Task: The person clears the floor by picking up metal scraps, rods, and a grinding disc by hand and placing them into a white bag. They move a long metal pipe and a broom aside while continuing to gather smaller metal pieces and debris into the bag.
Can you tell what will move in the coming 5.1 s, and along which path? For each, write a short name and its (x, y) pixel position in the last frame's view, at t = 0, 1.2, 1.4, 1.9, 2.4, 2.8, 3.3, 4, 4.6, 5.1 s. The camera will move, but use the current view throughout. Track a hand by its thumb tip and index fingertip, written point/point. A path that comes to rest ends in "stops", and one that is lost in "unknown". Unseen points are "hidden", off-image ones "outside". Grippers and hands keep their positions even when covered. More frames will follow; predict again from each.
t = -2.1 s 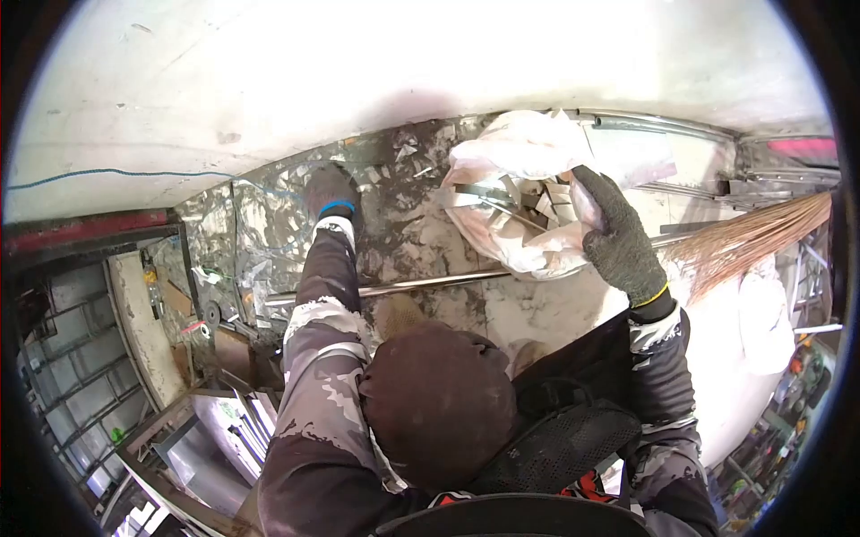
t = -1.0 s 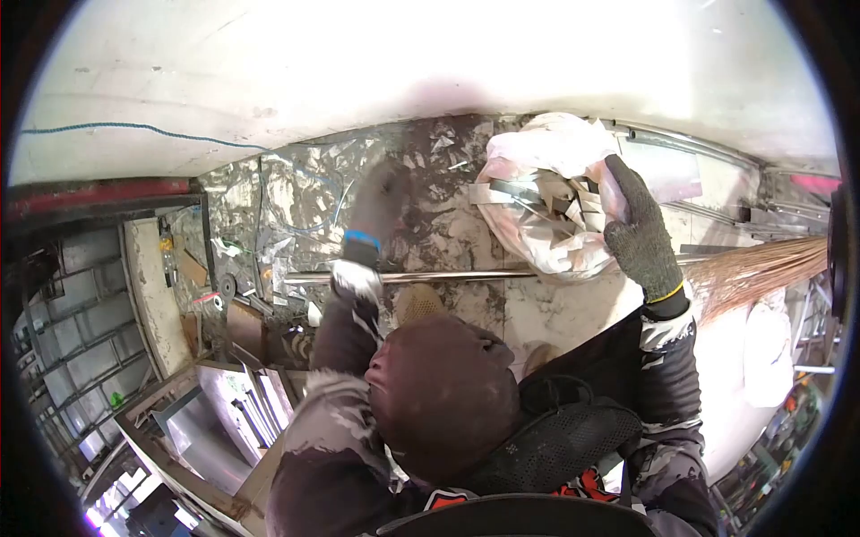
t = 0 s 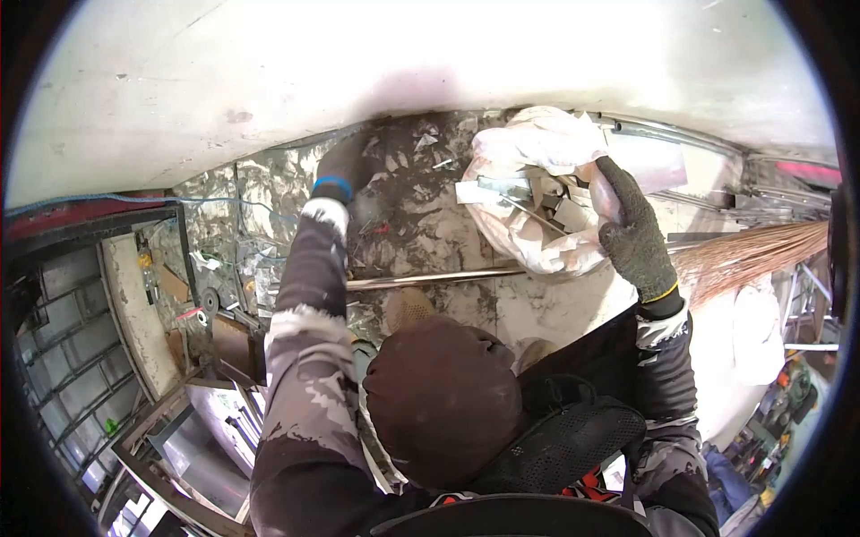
white woven bag: (540, 192) (558, 191) (549, 194) (548, 195) (550, 194) (551, 196) (547, 192) (557, 195) (553, 193) (562, 192)
small narrow metal strip: hidden (373, 146) (360, 195) hidden hidden hidden hidden hidden hidden hidden
left hand: (369, 152)/(366, 134) (390, 153)/(384, 142) (358, 192)/(361, 181) (451, 179)/(450, 170) (443, 166)/(442, 160) (440, 168)/(440, 163) (434, 167)/(437, 148) (427, 170)/(425, 166) (413, 162)/(414, 149) (404, 166)/(403, 162)
right hand: (613, 229)/(602, 158) (626, 238)/(618, 170) (618, 231)/(608, 165) (619, 229)/(609, 163) (620, 237)/(612, 170) stops

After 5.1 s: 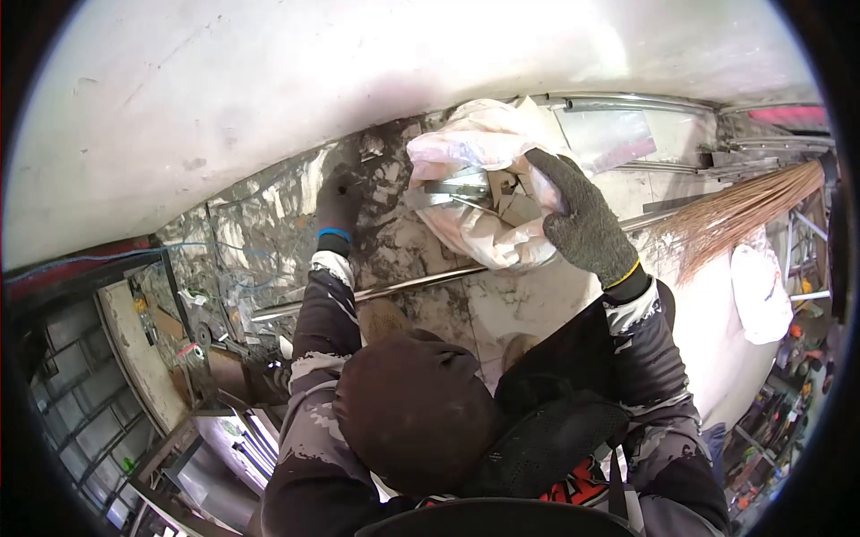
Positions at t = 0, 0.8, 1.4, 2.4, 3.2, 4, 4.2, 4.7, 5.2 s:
white woven bag: (486, 184) (481, 186) (474, 186) (468, 198) (465, 203) (463, 205) (466, 210) (418, 240) (400, 244)
short shiny metal scrap: hidden hidden hidden hidden hidden hidden hidden (281, 329) (285, 313)
left hand: (351, 183)/(351, 180) (369, 159)/(366, 156) (349, 160)/(344, 151) (394, 217)/(396, 214) (366, 199)/(359, 194) (352, 208)/(354, 192) (334, 233)/(336, 225) (280, 335)/(289, 335) (291, 318)/(288, 312)
right hand: (558, 216)/(533, 154) (561, 226)/(534, 159) (556, 222)/(531, 160) (549, 220)/(524, 154) (555, 221)/(527, 156) (550, 218)/(521, 153) (552, 199)/(518, 141) (472, 210)/(442, 162) (466, 236)/(423, 189)

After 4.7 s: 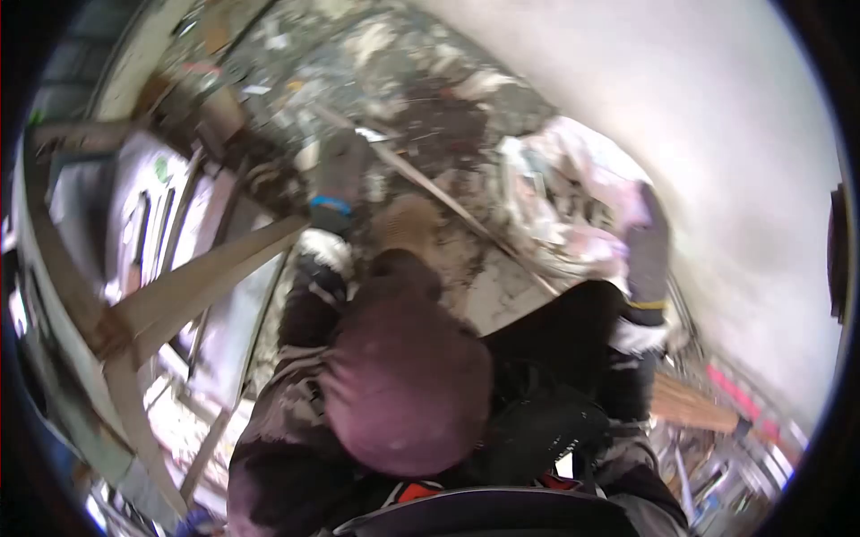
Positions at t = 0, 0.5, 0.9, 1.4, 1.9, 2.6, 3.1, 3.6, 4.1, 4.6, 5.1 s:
white woven bag: (575, 201) (554, 190) (559, 189) (558, 187) (557, 187) (565, 189) (577, 196) (563, 189) (560, 183) (560, 176) (559, 171)
thin short metal rod: (363, 170) (363, 170) (363, 170) (363, 170) (363, 170) (363, 170) (351, 161) (425, 169) hidden hidden hidden
left hand: (366, 137)/(369, 146) (379, 138)/(379, 132) (331, 155)/(325, 146) (414, 150)/(416, 148) (324, 102)/(314, 98) (358, 166)/(355, 161) (347, 169)/(346, 155) (426, 172)/(428, 159) (305, 106)/(300, 94) (314, 120)/(299, 121) (314, 77)/(320, 71)
right hand: (635, 223)/(641, 187) (606, 231)/(610, 183) (603, 232)/(607, 182) (601, 233)/(605, 182) (607, 234)/(611, 184) (613, 234)/(620, 187) (612, 236)/(621, 192) (611, 232)/(618, 186) (610, 233)/(618, 184) (607, 220)/(615, 174) (607, 213)/(614, 167)

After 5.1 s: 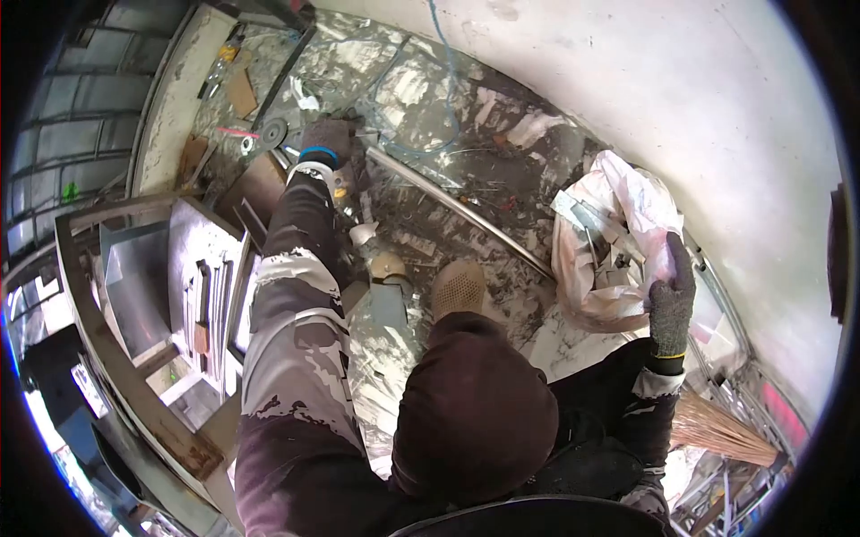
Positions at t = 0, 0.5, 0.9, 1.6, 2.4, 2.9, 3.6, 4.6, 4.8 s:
rectangular sheet metal scrap: hidden (330, 101) (367, 161) (363, 192) (394, 222) (601, 253) (620, 250) stops
triangular sheet metal scrap: hidden hidden (384, 135) (433, 228) hidden hidden hidden hidden hidden
brown grinding disc with yellow center: (339, 193) (339, 193) (339, 193) (339, 193) (339, 193) (339, 193) hidden (363, 194) (354, 225)
left hand: (351, 143)/(356, 133) (347, 126)/(335, 113) (369, 160)/(372, 153) (369, 193)/(374, 181) (402, 254)/(402, 239) (574, 265)/(574, 241) (359, 153)/(357, 133) (388, 181)/(372, 184) (423, 185)/(418, 185)
right hand: (662, 289)/(673, 235) (659, 287)/(672, 234) (661, 299)/(672, 248) (665, 309)/(676, 260) (666, 306)/(678, 258) (654, 310)/(668, 258) (659, 287)/(668, 240) (658, 297)/(667, 240) (659, 297)/(667, 242)

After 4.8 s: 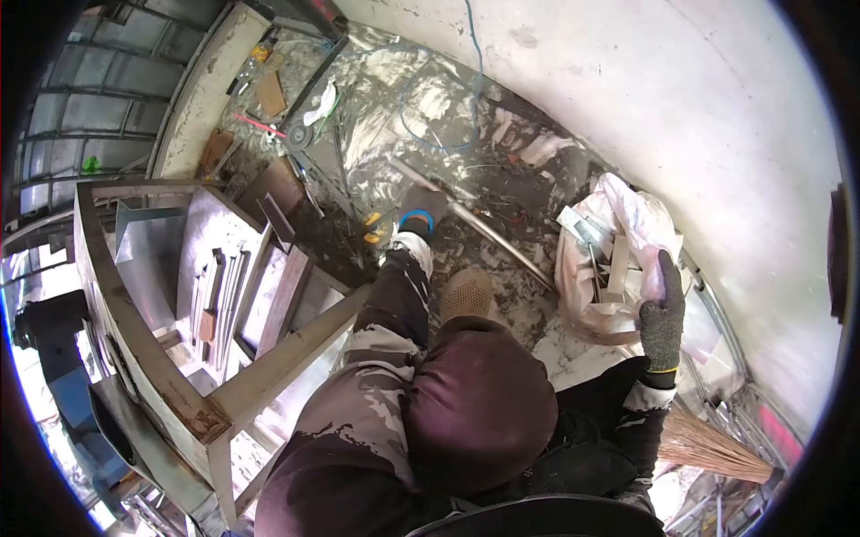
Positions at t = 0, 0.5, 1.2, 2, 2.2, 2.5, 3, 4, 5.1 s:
long shiny metal pipe: (543, 279) (543, 279) (543, 279) (587, 341) (605, 360) (618, 363) (624, 376) (643, 372) (643, 372)
left hand: (440, 195)/(435, 195) (391, 151)/(389, 128) (393, 162)/(377, 150) (409, 222)/(412, 186) (427, 224)/(437, 197) (503, 284)/(508, 263) (555, 342)/(557, 325) (454, 184)/(459, 170) (458, 186)/(455, 183)
right hand: (655, 304)/(663, 253) (664, 304)/(677, 251) (663, 298)/(670, 247) (521, 306)/(538, 273) (530, 306)/(536, 300) (544, 310)/(543, 308) (559, 337)/(563, 330) (686, 340)/(685, 340) (668, 298)/(681, 267)

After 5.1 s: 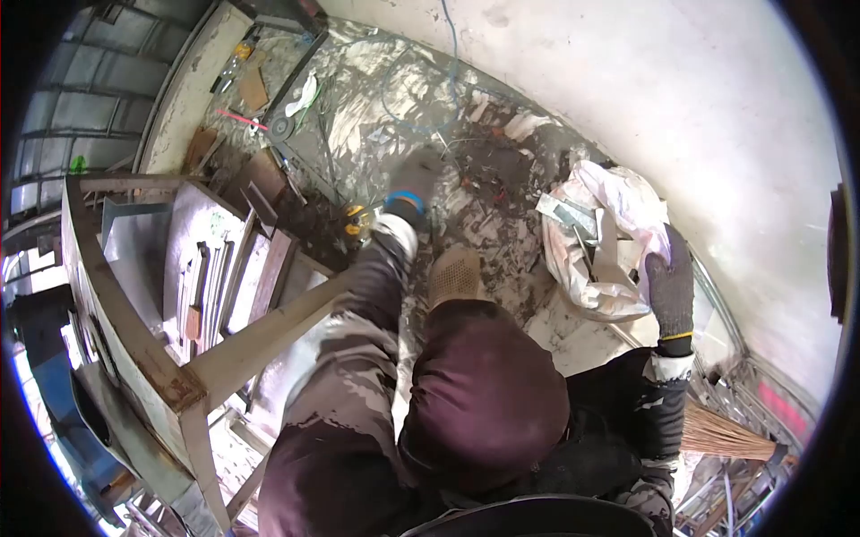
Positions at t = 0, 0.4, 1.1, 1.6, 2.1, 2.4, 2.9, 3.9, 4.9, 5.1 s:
small shiny metal plate: hidden hidden (379, 151) (454, 196) hidden hidden hidden hidden hidden hidden
left hand: (438, 163)/(435, 161) (391, 144)/(369, 122) (382, 160)/(375, 144) (450, 166)/(457, 169) (369, 155)/(340, 168) (411, 146)/(393, 145) (420, 144)/(411, 132) (480, 188)/(477, 180) (420, 230)/(416, 215) (414, 250)/(411, 241)

